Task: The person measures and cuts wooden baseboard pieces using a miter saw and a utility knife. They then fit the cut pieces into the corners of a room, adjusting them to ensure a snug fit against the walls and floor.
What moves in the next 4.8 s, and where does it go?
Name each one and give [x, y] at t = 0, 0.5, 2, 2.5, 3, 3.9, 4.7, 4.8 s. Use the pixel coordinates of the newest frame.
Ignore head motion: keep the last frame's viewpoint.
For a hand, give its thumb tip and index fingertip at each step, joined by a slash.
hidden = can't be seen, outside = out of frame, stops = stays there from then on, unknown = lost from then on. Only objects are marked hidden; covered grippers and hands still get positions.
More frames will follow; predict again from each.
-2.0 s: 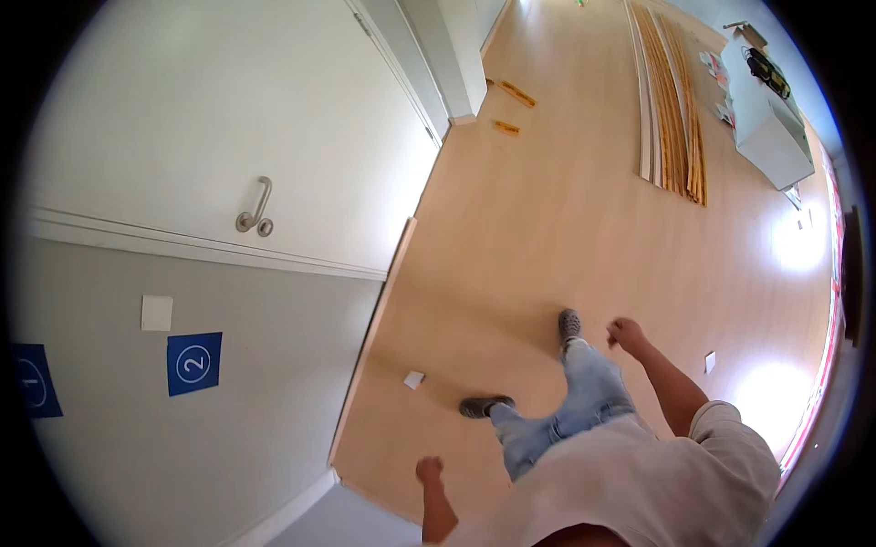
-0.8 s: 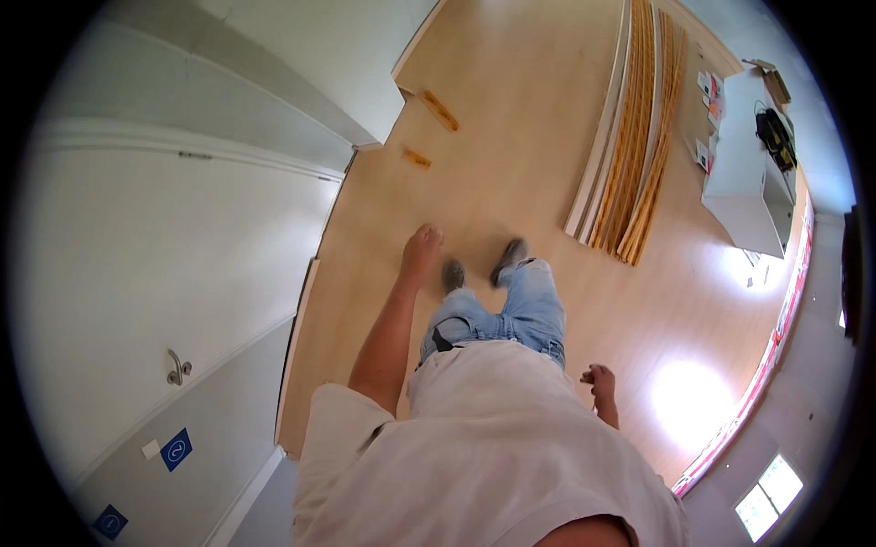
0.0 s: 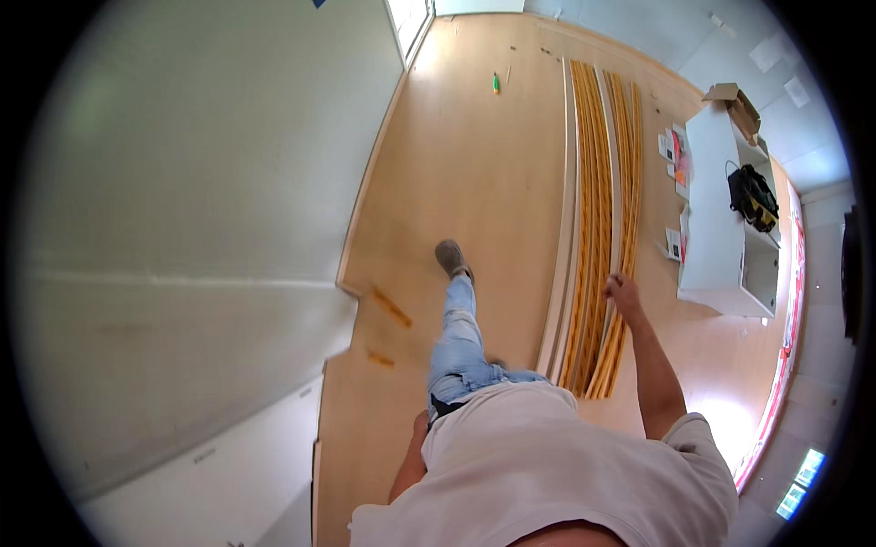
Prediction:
green and yellow utility knife: [495, 83] [495, 83] [495, 83] [500, 94] [567, 106] [470, 127] [357, 443] [358, 415]
left hand: [429, 410]/[431, 411] [367, 181]/[370, 186] [454, 104]/[460, 112] [477, 108]/[484, 116] [505, 129]/[514, 138] [549, 250]/[549, 255] [552, 429]/[550, 430] [537, 505]/[534, 505]
right hand: [609, 280]/[606, 285] [590, 290]/[585, 295] [506, 97]/[507, 101] [505, 108]/[503, 110] [575, 110]/[575, 112] [481, 118]/[478, 116] [364, 427]/[359, 420] [373, 400]/[368, 395]

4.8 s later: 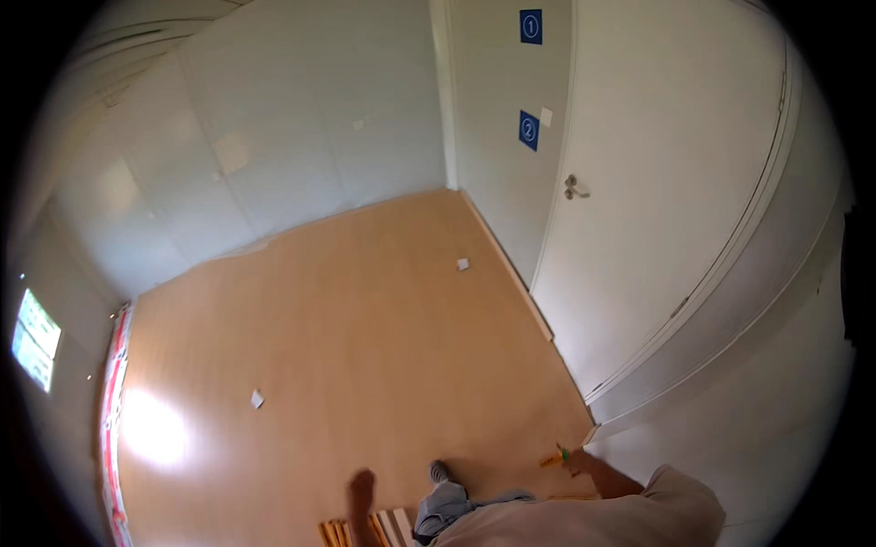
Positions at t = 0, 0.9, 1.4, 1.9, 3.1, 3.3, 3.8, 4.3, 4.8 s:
green and yellow utility knife: [563, 453] hidden hidden [440, 264] [435, 217] [438, 215] [432, 210] [436, 208] [445, 215]
long light wooden baseboard: [363, 208] [363, 208] [363, 208] [363, 208] [363, 208] [399, 207] [402, 210] [409, 199] [409, 199]
left hand: [364, 483]/[363, 478] [331, 102]/[335, 98] [316, 90]/[321, 86] [361, 114]/[362, 114] [408, 219]/[409, 213] [409, 218]/[410, 211] [410, 226]/[411, 222] [427, 209]/[431, 207] [431, 208]/[433, 207]
right hand: [558, 472]/[564, 470] [485, 264]/[491, 267] [442, 260]/[448, 264] [433, 266]/[436, 273] [435, 221]/[439, 221] [433, 218]/[436, 221] [433, 215]/[437, 215] [436, 213]/[441, 212] [443, 219]/[447, 220]

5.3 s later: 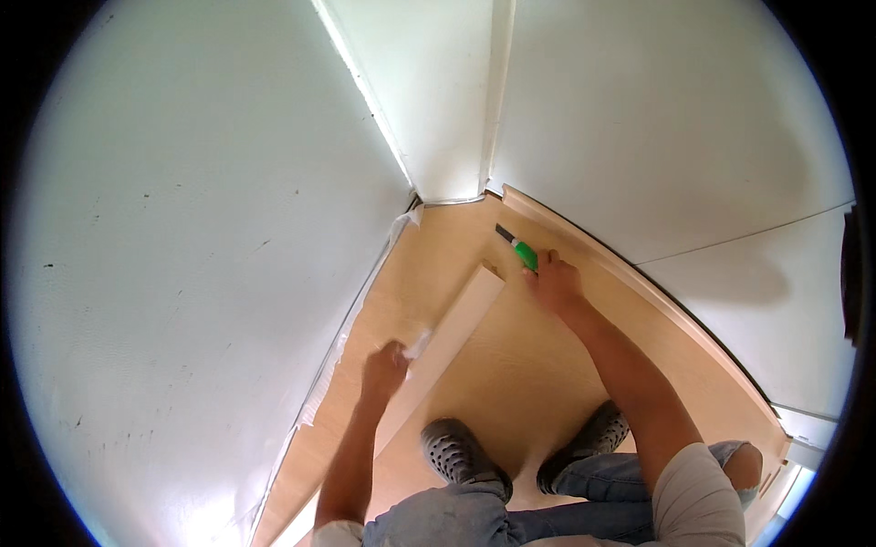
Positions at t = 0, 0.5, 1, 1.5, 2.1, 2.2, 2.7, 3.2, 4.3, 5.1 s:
green and yellow utility knife: [524, 253] [419, 266] [417, 212] [349, 415] [426, 342] [458, 306] [500, 260] [463, 212] stops
triangular white underlay scrap: [418, 345] [479, 380] stops
left hand: [402, 356]/[402, 348] [405, 315]/[403, 306] [403, 241]/[401, 234] [407, 238]/[407, 234] [411, 514]/[412, 515] [415, 508]/[412, 510] [413, 342]/[414, 323] stops
right hand: [528, 270]/[542, 258] [413, 269]/[411, 276] [380, 251]/[385, 241] [331, 381]/[338, 392] [422, 352]/[428, 356] [452, 317]/[462, 320] [488, 278]/[500, 274] [440, 220]/[449, 230] [437, 232]/[445, 241] [442, 227]/[449, 236]

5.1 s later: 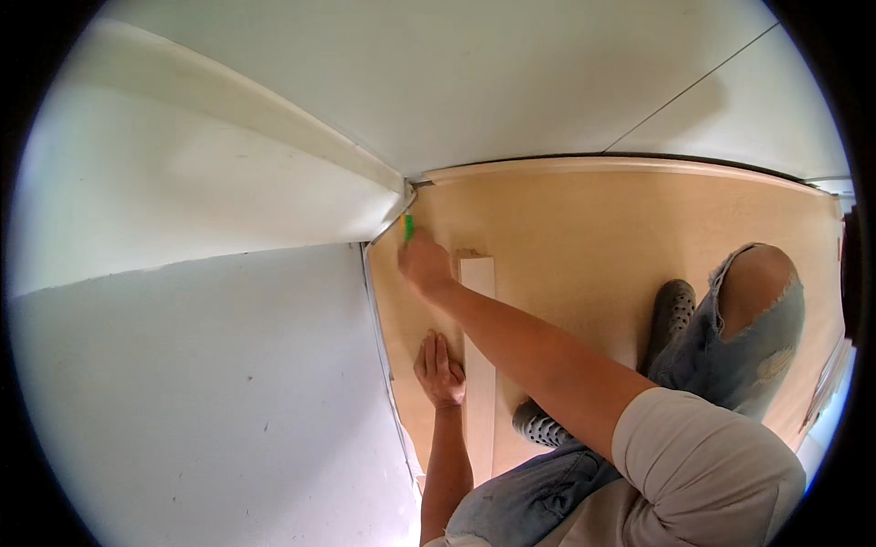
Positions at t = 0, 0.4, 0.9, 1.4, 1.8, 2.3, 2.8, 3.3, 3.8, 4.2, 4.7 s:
green and yellow utility knife: [408, 227] [412, 293] stops
thin white underlay strip: [409, 194] [409, 194] [412, 187] [420, 211] [443, 204] hidden hidden hidden hidden hidden hidden
left hand: [447, 359]/[442, 336] [444, 359]/[439, 337] [447, 359]/[440, 336] [448, 361]/[441, 336] [445, 358]/[439, 335] [445, 351]/[437, 330] [482, 273]/[466, 252] [487, 171]/[434, 172] [484, 174]/[424, 178] [477, 172]/[421, 174] [477, 177]/[413, 184]
right hand: [403, 244]/[415, 244] [418, 243]/[433, 246] [405, 184]/[408, 194] [423, 202]/[431, 210] [474, 218]/[489, 215] [668, 239]/[674, 230] [668, 169]/[670, 158] [662, 165]/[664, 160] [664, 166]/[663, 160] [685, 169]/[687, 171] [691, 170]/[686, 172]

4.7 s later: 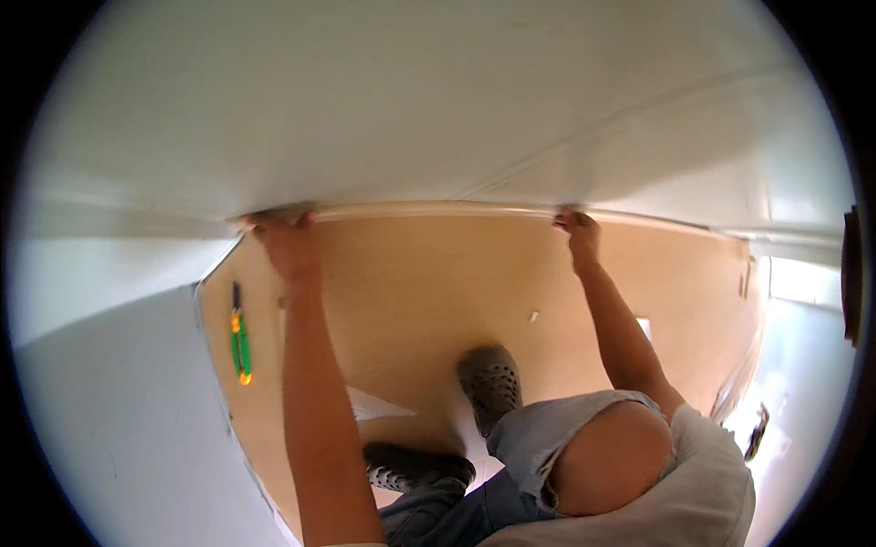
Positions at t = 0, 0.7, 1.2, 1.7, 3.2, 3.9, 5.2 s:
green and yellow utility knife: [239, 338] [239, 338] [239, 338] [239, 338] [239, 351] hidden [324, 313]
long light wooden baseboard: [282, 321] [282, 321] [282, 321] [282, 321] [320, 490] [270, 435] [242, 412]
left hand: [300, 220]/[235, 228] [307, 214]/[240, 223] [314, 207]/[247, 216] [314, 209]/[246, 218] [330, 502]/[323, 507] [285, 445]/[277, 447] [252, 428]/[246, 435]
right hand: [563, 210]/[557, 212] [563, 198]/[559, 207] [571, 208]/[582, 196] [576, 211]/[582, 194] [248, 328]/[237, 331] [240, 295]/[263, 287] [246, 276]/[261, 269]

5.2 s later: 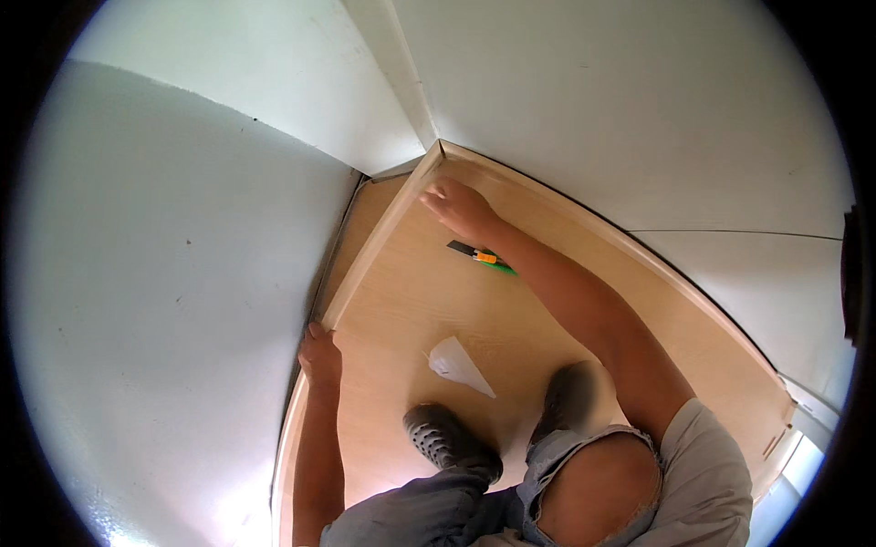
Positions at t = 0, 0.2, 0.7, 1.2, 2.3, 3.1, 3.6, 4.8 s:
long light wooden baseboard: [333, 312] [332, 320] [332, 322] [333, 328] [334, 323] [327, 261] [345, 375] hidden
light wooden baseboard strip: [637, 249] [637, 249] [627, 239] [624, 238] [622, 238] [649, 280] [658, 274] [735, 544]
left hand: [329, 331]/[320, 333] [329, 332]/[320, 331] [334, 333]/[320, 324] [336, 335]/[322, 323] [336, 333]/[320, 319] [311, 372]/[297, 355] [335, 409]/[320, 392] unknown
right hand: [428, 198]/[439, 201] [535, 228]/[537, 221] [632, 246]/[647, 247] [630, 244]/[645, 243] [626, 243]/[641, 247] [608, 264]/[615, 251] [670, 291]/[679, 289] [721, 540]/[724, 536]

